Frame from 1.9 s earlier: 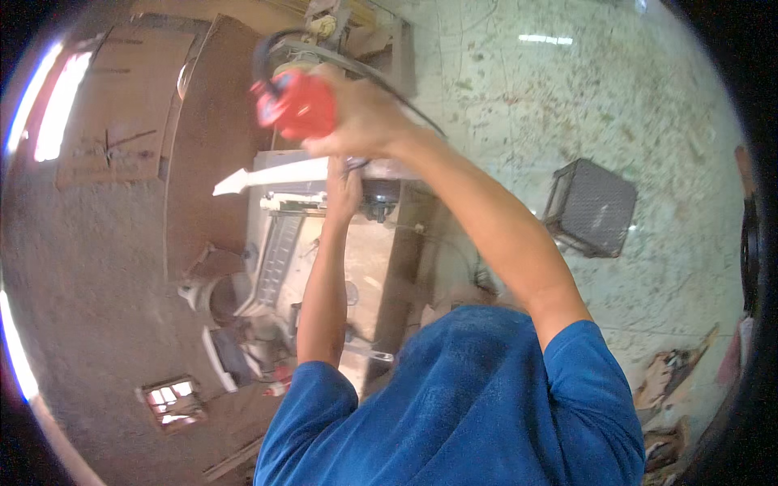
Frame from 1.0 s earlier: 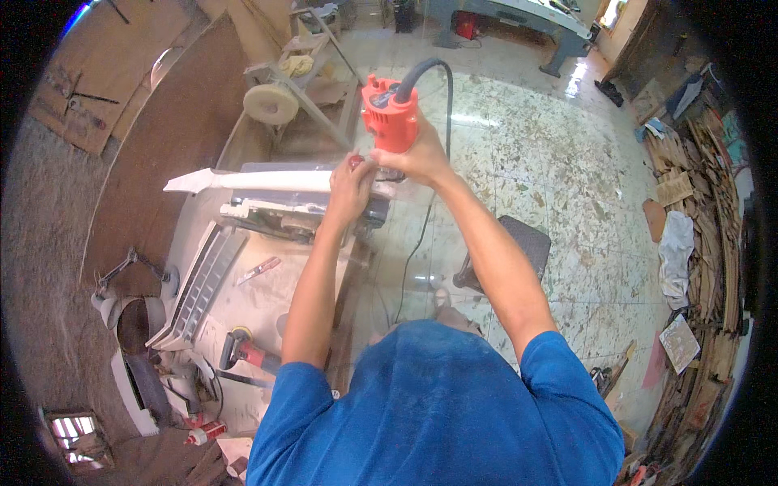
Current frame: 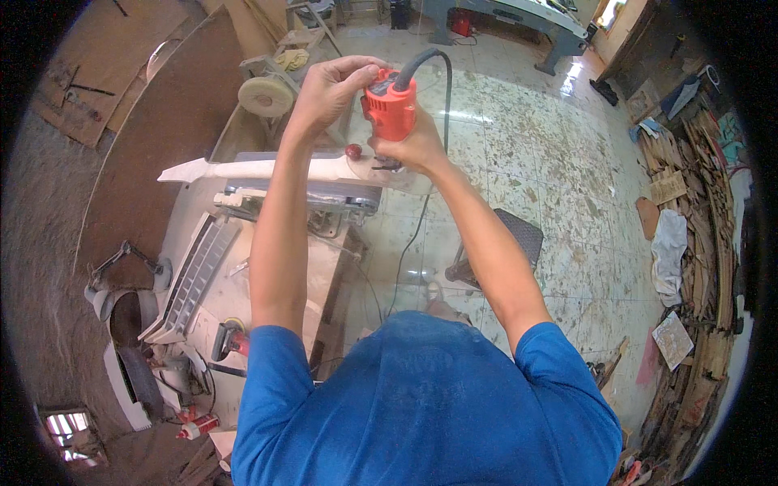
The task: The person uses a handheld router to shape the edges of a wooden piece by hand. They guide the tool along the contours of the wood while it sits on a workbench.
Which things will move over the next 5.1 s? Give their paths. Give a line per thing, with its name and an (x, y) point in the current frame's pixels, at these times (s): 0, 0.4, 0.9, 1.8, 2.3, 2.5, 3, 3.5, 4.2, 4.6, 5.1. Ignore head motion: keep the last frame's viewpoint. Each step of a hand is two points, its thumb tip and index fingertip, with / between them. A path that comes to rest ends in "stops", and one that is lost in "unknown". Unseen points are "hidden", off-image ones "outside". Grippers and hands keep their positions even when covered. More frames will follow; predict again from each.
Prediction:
left hand: (376, 69)/(383, 65) (361, 158)/(350, 147) (361, 157)/(351, 149) (359, 157)/(346, 155) (358, 158)/(345, 155) (358, 158)/(346, 155) (356, 158)/(344, 153) (355, 159)/(344, 156) (356, 157)/(342, 161) (360, 156)/(350, 151) (364, 156)/(354, 148)

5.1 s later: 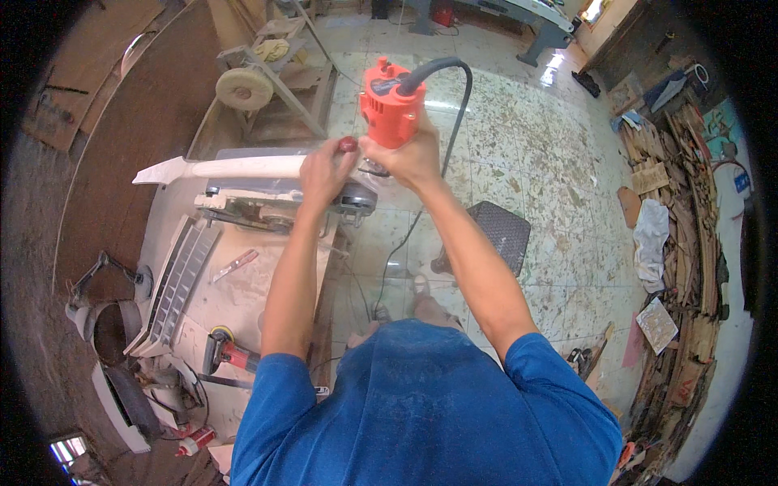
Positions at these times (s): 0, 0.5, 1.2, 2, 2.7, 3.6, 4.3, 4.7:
orange handheld router: (393, 115) (400, 120) (405, 120) (396, 105) (389, 100) (386, 107) (393, 119) (388, 119)

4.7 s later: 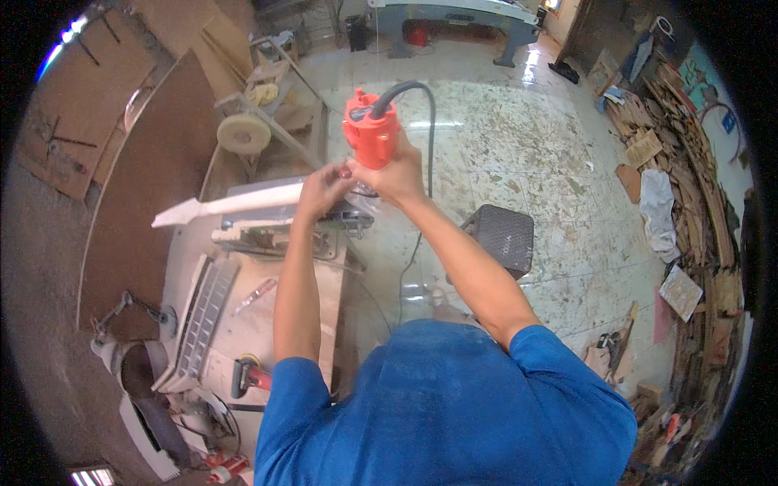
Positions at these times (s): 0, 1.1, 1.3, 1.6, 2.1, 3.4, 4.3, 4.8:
orange handheld router: (372, 139) (522, 131) (514, 130) (508, 133) (507, 135) (478, 151) (473, 162) (466, 160)
pale wooden guitar neck: (258, 198) (271, 199) (271, 197) (272, 195) (281, 194) (456, 132) (280, 187) (274, 202)
left hand: (349, 177)/(345, 164) (326, 182)/(326, 177) (320, 176)/(322, 174) (327, 167)/(322, 163) (329, 173)/(327, 171) (484, 118)/(497, 116) (352, 216)/(335, 184) (353, 242)/(330, 198)
right hand: (351, 164)/(374, 123) (492, 129)/(508, 120) (484, 131)/(496, 126) (482, 134)/(491, 130) (480, 136)/(488, 134) (447, 165)/(463, 146) (457, 164)/(465, 160) (447, 165)/(454, 161)

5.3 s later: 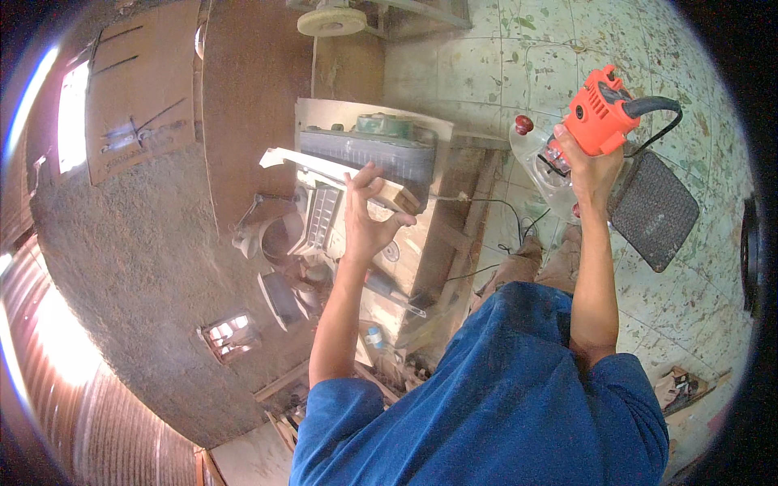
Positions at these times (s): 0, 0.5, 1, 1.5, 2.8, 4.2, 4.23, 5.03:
orange handheld router: (596, 122) (603, 124) (600, 152) (456, 181) (343, 155) (265, 209) (264, 208) (279, 181)
pale wooden guitar neck: (331, 169) (327, 163) (326, 172) (294, 229) (294, 220) (283, 169) (283, 168) hidden
left hand: (416, 220)/(381, 184) (415, 215)/(387, 170) (419, 190)/(404, 144) (413, 229)/(400, 194) (383, 184)/(365, 160) (307, 217)/(298, 205) (307, 216)/(299, 204) (367, 155)/(357, 138)
right hand: (558, 127)/(577, 116) (563, 129)/(586, 117) (548, 159)/(580, 141) (405, 203)/(430, 168) (347, 195)/(334, 129) (282, 228)/(274, 185) (283, 227)/(274, 184) (318, 213)/(301, 166)

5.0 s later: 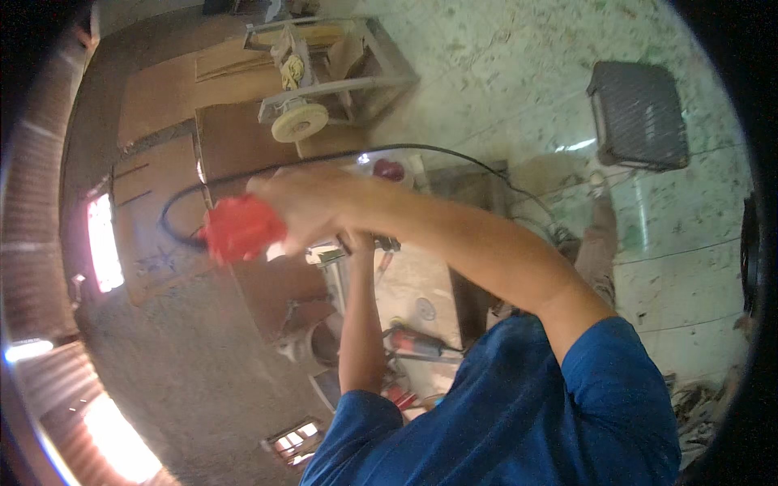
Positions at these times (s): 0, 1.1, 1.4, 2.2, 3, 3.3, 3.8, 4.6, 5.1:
orange handheld router: (249, 226) (291, 173) (291, 174) (246, 229) (236, 226) (233, 228) (235, 229) (272, 202) (309, 157)
pale wooden guitar neck: hidden (289, 263) (293, 260) hidden (297, 256) (295, 254) (294, 254) (305, 237) (314, 225)
left hand: (353, 208)/(340, 198) (391, 206)/(341, 180) (370, 207)/(345, 185) (356, 212)/(342, 195) (335, 272)/(322, 265) (337, 276)/(324, 269) (337, 266)/(326, 259) unknown
right hand: (291, 248)/(267, 211) (317, 212)/(275, 157) (318, 213)/(279, 157) (287, 241)/(267, 200) (254, 224)/(259, 195) (257, 226)/(268, 206) (262, 226)/(267, 200) (305, 224)/(292, 184) (330, 199)/(302, 154)

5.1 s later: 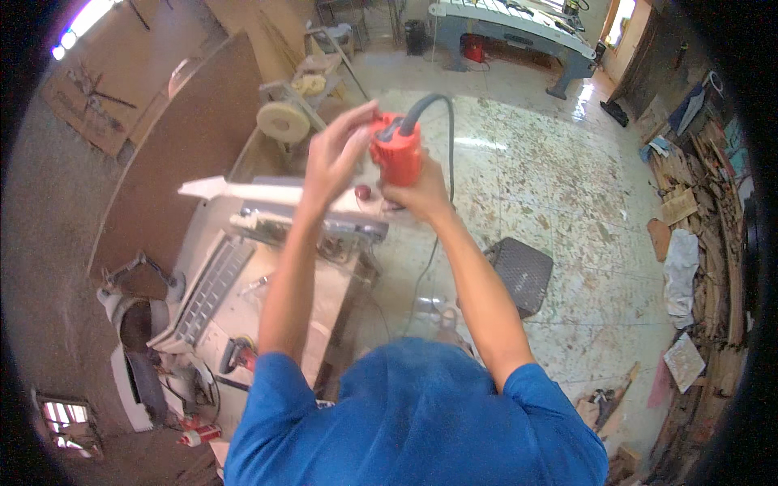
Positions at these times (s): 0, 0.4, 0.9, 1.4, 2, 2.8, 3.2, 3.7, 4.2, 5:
left hand: (363, 131)/(370, 108) (374, 115)/(379, 104) (364, 198)/(355, 179) stops
right hand: (379, 187)/(388, 149) (376, 186)/(385, 151) (371, 183)/(379, 160) (369, 182)/(377, 157) (372, 179)/(380, 156) (371, 184)/(380, 151) (369, 182)/(380, 165) (374, 182)/(382, 161) (374, 176)/(381, 154) (374, 181)/(383, 162)

